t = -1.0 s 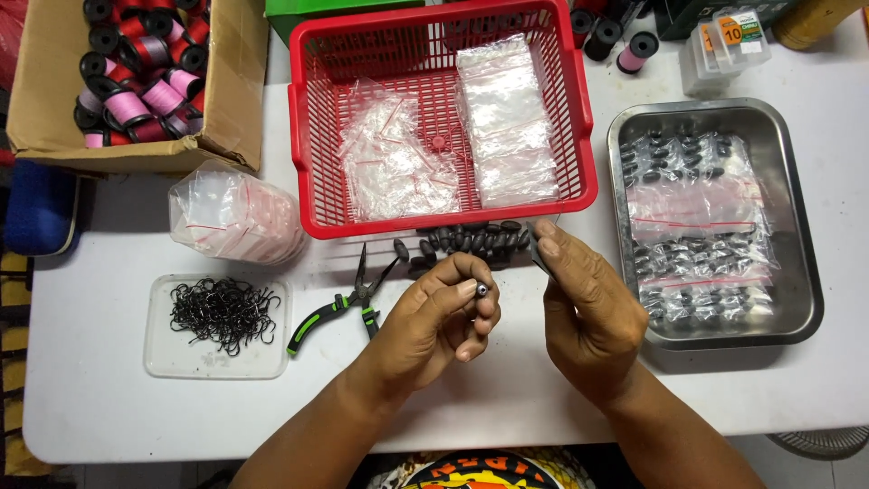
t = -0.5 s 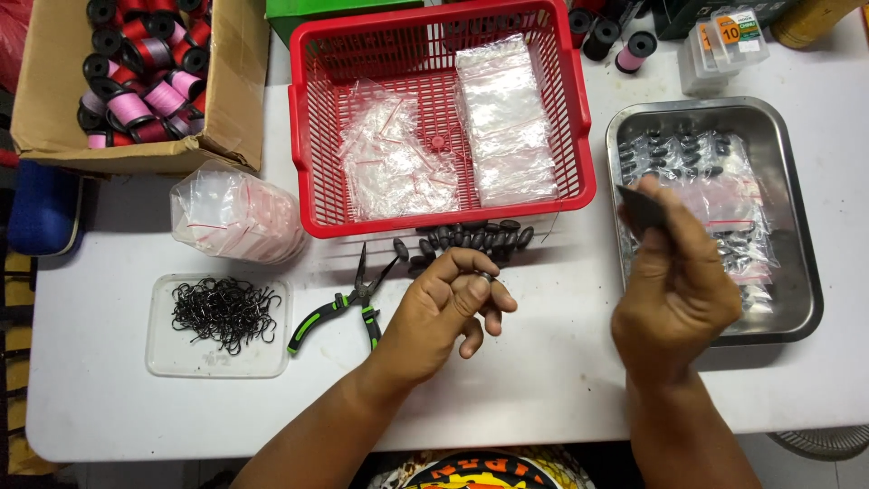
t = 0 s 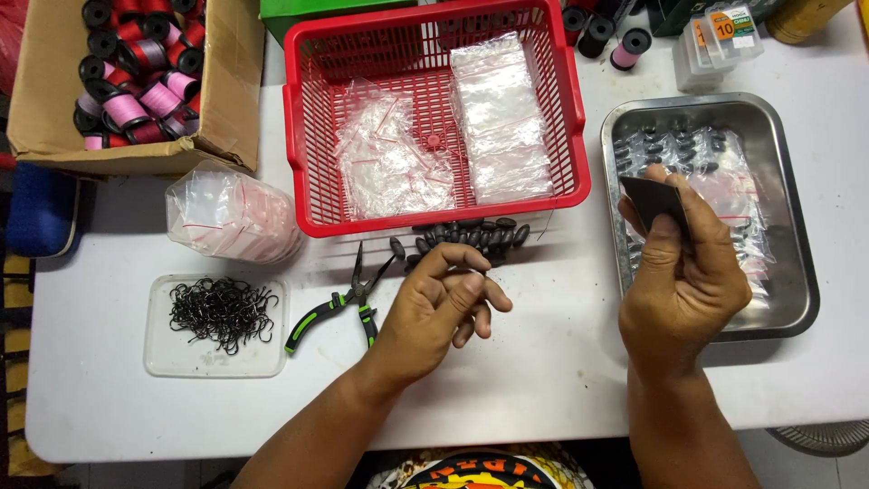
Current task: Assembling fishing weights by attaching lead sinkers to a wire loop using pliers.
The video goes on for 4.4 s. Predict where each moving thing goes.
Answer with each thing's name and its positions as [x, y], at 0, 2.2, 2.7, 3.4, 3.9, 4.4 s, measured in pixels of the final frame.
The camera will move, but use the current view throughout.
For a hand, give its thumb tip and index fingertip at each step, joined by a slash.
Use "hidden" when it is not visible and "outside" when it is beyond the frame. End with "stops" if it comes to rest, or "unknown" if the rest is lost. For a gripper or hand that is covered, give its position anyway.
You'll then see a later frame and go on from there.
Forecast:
small dark lead sinker: [481, 276] [464, 260] [461, 265] [481, 278] [477, 287] [472, 269]
dark piece of sandpaper: [654, 204] hidden hidden [516, 276] outside outside
left hand: [477, 279]/[483, 272] [482, 264]/[469, 254] [481, 266]/[467, 256] [486, 291]/[490, 270] [487, 301]/[479, 286] [476, 283]/[485, 254]

